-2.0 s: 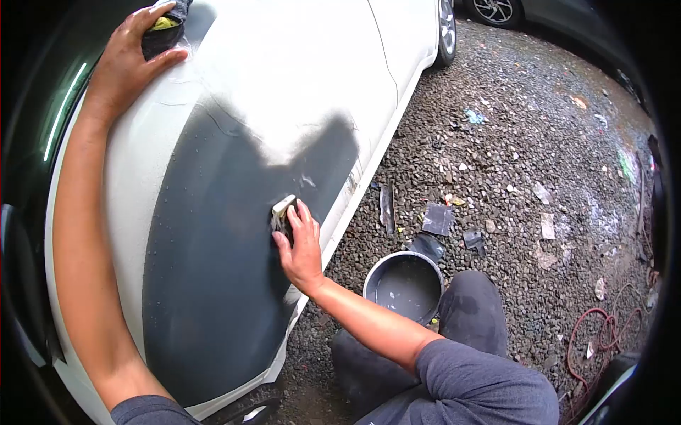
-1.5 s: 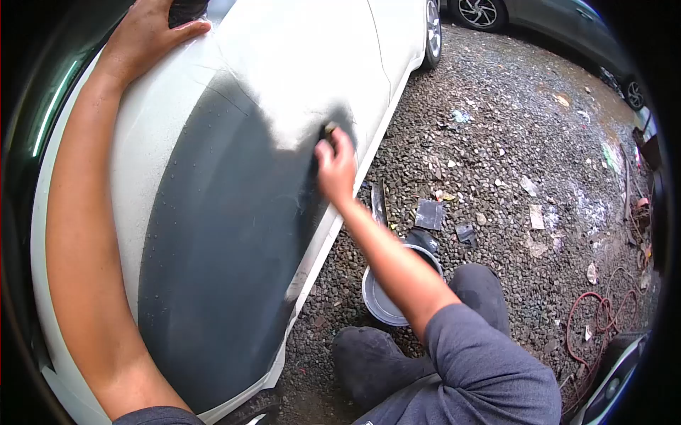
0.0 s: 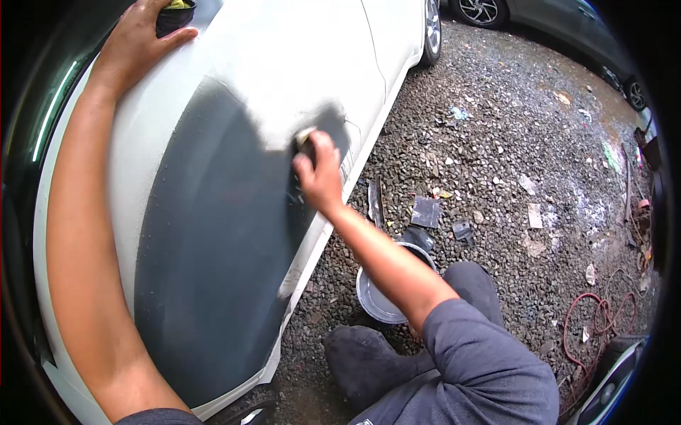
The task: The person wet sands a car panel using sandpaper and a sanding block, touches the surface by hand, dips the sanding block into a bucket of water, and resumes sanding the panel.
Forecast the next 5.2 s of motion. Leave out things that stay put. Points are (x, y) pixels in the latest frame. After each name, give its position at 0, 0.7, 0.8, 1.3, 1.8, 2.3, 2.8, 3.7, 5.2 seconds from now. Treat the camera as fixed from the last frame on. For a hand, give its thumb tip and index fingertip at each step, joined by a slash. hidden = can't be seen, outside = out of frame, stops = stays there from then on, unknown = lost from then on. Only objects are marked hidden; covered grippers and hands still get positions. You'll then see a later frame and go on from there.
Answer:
black sandpaper sheet: (302, 147) (300, 167) (327, 130) (337, 145) (314, 173) (328, 156) (348, 141) (329, 169) (331, 181)
white sanding block: (304, 138) (299, 157) (329, 126) (337, 145) (314, 173) (328, 156) (348, 141) (329, 169) (331, 181)
right hand: (299, 158)/(312, 133) (292, 173)/(309, 148) (318, 137)/(333, 123) (348, 141)/(340, 139) (312, 165)/(321, 164) (322, 153)/(330, 153) (344, 132)/(349, 134) (326, 160)/(336, 157) (324, 179)/(337, 173)

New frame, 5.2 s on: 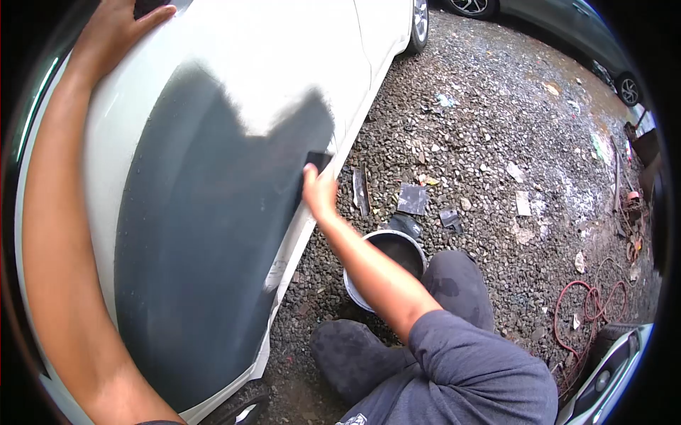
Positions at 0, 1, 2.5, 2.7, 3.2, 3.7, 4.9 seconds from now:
black sandpaper sheet: (315, 168) (317, 149) (299, 147) (327, 117) (308, 122) (309, 116) (316, 142)
white sanding block: (315, 168) (317, 149) (299, 147) (327, 117) (308, 122) (309, 116) (316, 142)
right hand: (308, 167)/(321, 160) (312, 142)/(322, 136) (293, 141)/(304, 140) (321, 110)/(325, 118) (300, 119)/(309, 124) (306, 110)/(308, 122) (311, 140)/(319, 136)

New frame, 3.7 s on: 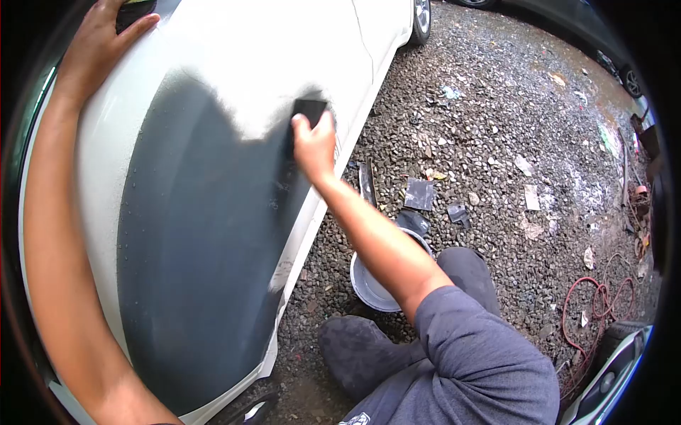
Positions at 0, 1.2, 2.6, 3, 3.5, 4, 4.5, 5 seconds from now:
black sandpaper sheet: (308, 116) (318, 141) (320, 146) (311, 172) (302, 195) (309, 188) (334, 139) (335, 129)
white sanding block: (308, 116) (318, 141) (320, 146) (311, 172) (302, 195) (309, 188) (334, 139) (335, 129)
yellow and grey cloth: (136, 11) (137, 10) (133, 16) hidden hidden hidden hidden (125, 26)
left hand: (157, 18)/outside (152, 20)/outside (155, 17)/outside (145, 23)/outside (150, 19)/outside (144, 27)/outside (153, 22)/outside (156, 20)/outside
right hand: (304, 110)/(308, 121) (312, 140)/(321, 135) (314, 142)/(328, 135) (299, 168)/(320, 156) (292, 190)/(310, 178) (300, 185)/(310, 180) (327, 133)/(336, 134) (327, 124)/(339, 125)

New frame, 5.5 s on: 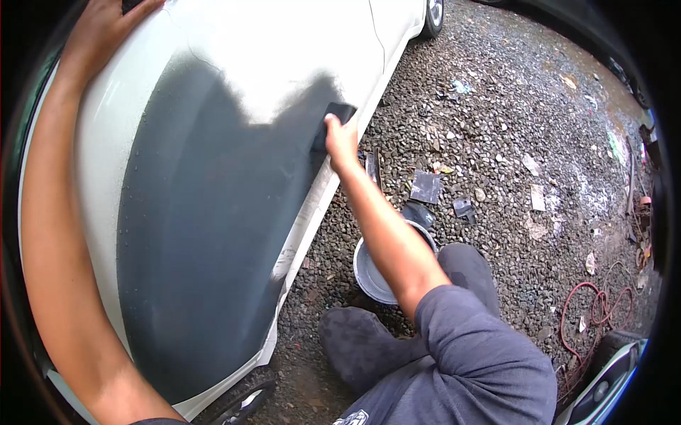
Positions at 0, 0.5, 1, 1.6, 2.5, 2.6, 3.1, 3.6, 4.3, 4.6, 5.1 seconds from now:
black sandpaper sheet: (335, 121) (329, 122) (311, 139) (329, 110) (394, 190) (405, 187) (412, 183) (432, 185) (423, 185) (445, 191) (447, 180)
white sanding block: (335, 121) (329, 122) (311, 139) (329, 110) (394, 190) (405, 187) (412, 183) (432, 185) (423, 185) (445, 191) (447, 180)
yellow and grey cloth: (133, 4) outside outside outside outside (191, 1) (293, 157) (342, 116) (374, 259) hidden hidden
left hand: outside outside outside outside outside (171, 20)/outside (308, 186)/(323, 154) (341, 138)/(355, 125) (379, 279)/(384, 263) (404, 272)/(394, 265) (310, 179)/(317, 136)
right hand: (328, 116)/(337, 112) (320, 119)/(330, 118) (305, 134)/(321, 128) (322, 106)/(330, 111) (390, 188)/(395, 185) (402, 183)/(404, 181) (409, 176)/(408, 176) (428, 178)/(428, 178) (419, 177)/(418, 176) (444, 182)/(441, 180) (446, 170)/(443, 170)

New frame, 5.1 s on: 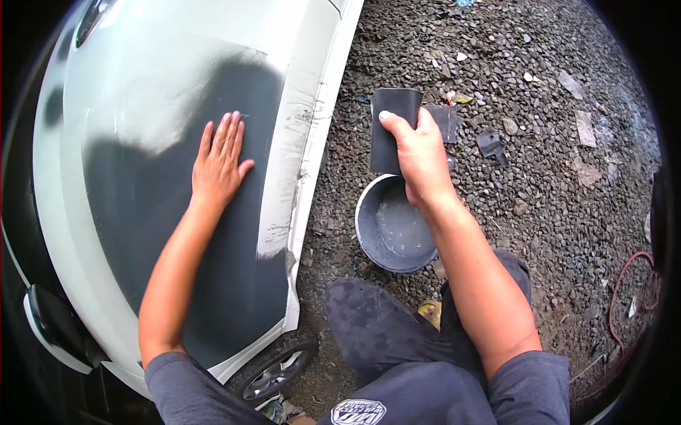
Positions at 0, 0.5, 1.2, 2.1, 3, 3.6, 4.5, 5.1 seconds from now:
black sandpaper sheet: (394, 125) (388, 141) (392, 134) (392, 128) (378, 132) (392, 149) (375, 208) (390, 211)
white sanding block: (394, 125) (388, 141) (392, 134) (392, 128) (378, 132) (392, 149) (372, 206) (372, 193)
left hand: (253, 163)/(240, 121) (276, 97)/(261, 58) unknown
right hand: (384, 113)/(388, 112) (377, 132)/(384, 133) (382, 125)/(388, 124) (381, 123)/(389, 124) (369, 130)/(375, 128) (384, 146)/(393, 145) (382, 212)/(377, 198) (397, 215)/(399, 206)

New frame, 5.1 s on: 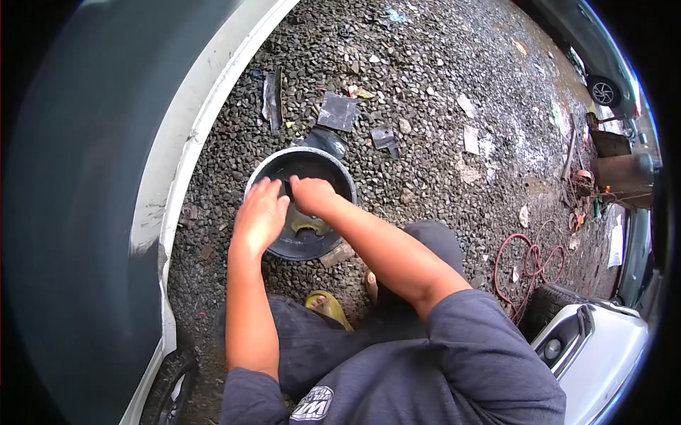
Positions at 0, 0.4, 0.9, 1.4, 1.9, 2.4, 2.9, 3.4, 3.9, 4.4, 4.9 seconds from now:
black sandpaper sheet: (287, 191) (313, 144) (281, 152) (300, 152) (286, 153) (272, 156) (275, 146) (300, 127) (298, 116) (303, 113) (285, 150)
white sanding block: (295, 161) (313, 144) (281, 152) (300, 152) (308, 148) (306, 125) (315, 125) (294, 147) (295, 147) (292, 146) (272, 146)
left hand: (284, 199)/(275, 182) (274, 155)/(261, 137) (269, 161)/(268, 157) (289, 159)/(280, 153) (274, 155)/(287, 149) (256, 156)/(260, 148) (244, 151)/(257, 135) (253, 151)/(280, 135) (271, 159)/(279, 133) (284, 156)/(278, 131) (274, 155)/(273, 143)
right hand: (297, 195)/(298, 187) (321, 138)/(316, 130) (307, 124)/(291, 133) (306, 137)/(301, 134) (299, 150)/(308, 133) (306, 146)/(314, 102) (330, 124)/(321, 90) (290, 170)/(298, 118) (292, 170)/(297, 116) (292, 171)/(295, 118) (291, 174)/(293, 127)

